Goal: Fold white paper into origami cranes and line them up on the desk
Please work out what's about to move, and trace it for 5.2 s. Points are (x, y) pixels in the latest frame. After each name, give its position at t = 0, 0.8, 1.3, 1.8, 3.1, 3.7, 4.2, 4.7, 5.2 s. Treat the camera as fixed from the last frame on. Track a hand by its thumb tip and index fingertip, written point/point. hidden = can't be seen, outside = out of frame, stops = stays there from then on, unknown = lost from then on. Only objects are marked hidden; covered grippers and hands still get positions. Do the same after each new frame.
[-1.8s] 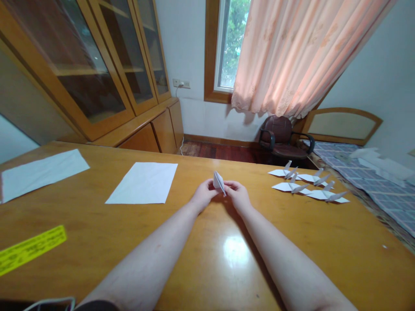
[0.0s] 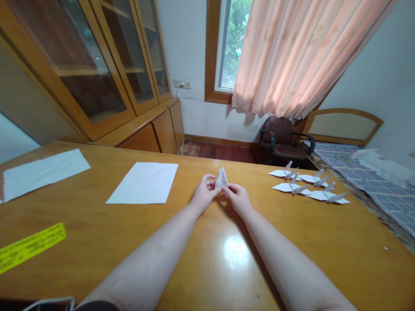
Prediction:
white origami crane: (222, 180) (224, 189) (224, 183) (223, 178) (221, 186) stops
left hand: (223, 189)/(216, 179) (225, 189)/(224, 190) (223, 188)/(222, 178) (221, 186)/(219, 174) (219, 184)/(219, 189) (222, 187)/(215, 188) (220, 187)/(216, 187) (221, 187)/(223, 183) (220, 183)/(218, 174)
right hand: (222, 189)/(220, 189) (226, 186)/(222, 194) (224, 186)/(225, 192) (224, 186)/(228, 173) (223, 188)/(223, 187) (225, 188)/(230, 185) (223, 188)/(227, 187) (223, 190)/(219, 187) (225, 187)/(226, 181)

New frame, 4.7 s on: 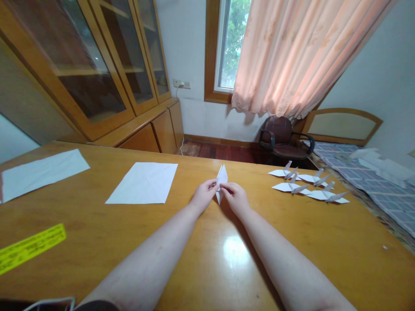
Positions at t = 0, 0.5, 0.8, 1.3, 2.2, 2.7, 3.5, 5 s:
white origami crane: (221, 182) (220, 183) (221, 185) (221, 186) (221, 188) (221, 188) (219, 194) (226, 199)
left hand: (221, 187)/(223, 183) (219, 183)/(217, 174) (216, 187)/(219, 187) (217, 188)/(219, 190) (223, 190)/(220, 190) (220, 186)/(219, 191) (219, 185)/(219, 187) (224, 190)/(224, 191)
right hand: (222, 190)/(219, 187) (224, 187)/(225, 180) (226, 186)/(225, 183) (224, 187)/(226, 185) (222, 188)/(222, 189) (224, 187)/(225, 191) (220, 191)/(224, 195) (226, 186)/(225, 188)

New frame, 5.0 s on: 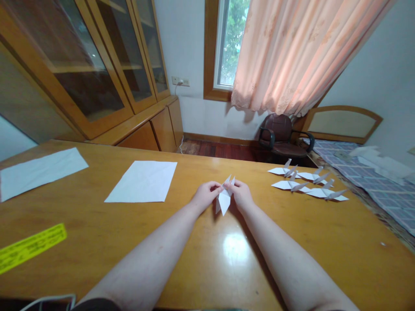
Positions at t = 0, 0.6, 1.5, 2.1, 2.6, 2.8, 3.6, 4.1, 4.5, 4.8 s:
left hand: (224, 189)/(224, 190) (225, 191)/(224, 193) (227, 196)/(225, 198) (219, 183)/(218, 184) (217, 180)/(219, 182) (217, 180)/(220, 180) (216, 183)/(215, 182) (217, 181)/(214, 180) (216, 181)/(217, 184) (216, 182)/(217, 184)
right hand: (225, 184)/(225, 186) (227, 184)/(229, 186) (229, 183)/(236, 187) (224, 184)/(223, 187) (221, 192)/(220, 190) (222, 192)/(220, 191) (219, 192)/(220, 193) stops

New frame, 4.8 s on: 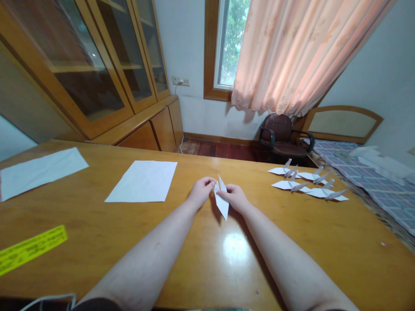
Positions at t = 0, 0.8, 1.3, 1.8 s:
white origami crane: (222, 199) (222, 193) (224, 188) (220, 189)
left hand: (216, 182)/(217, 184) (212, 178)/(213, 180) (224, 193)/(223, 179) (222, 187)/(221, 175)
right hand: (218, 193)/(218, 194) (221, 186)/(220, 190) (229, 181)/(226, 183) (224, 184)/(222, 184)

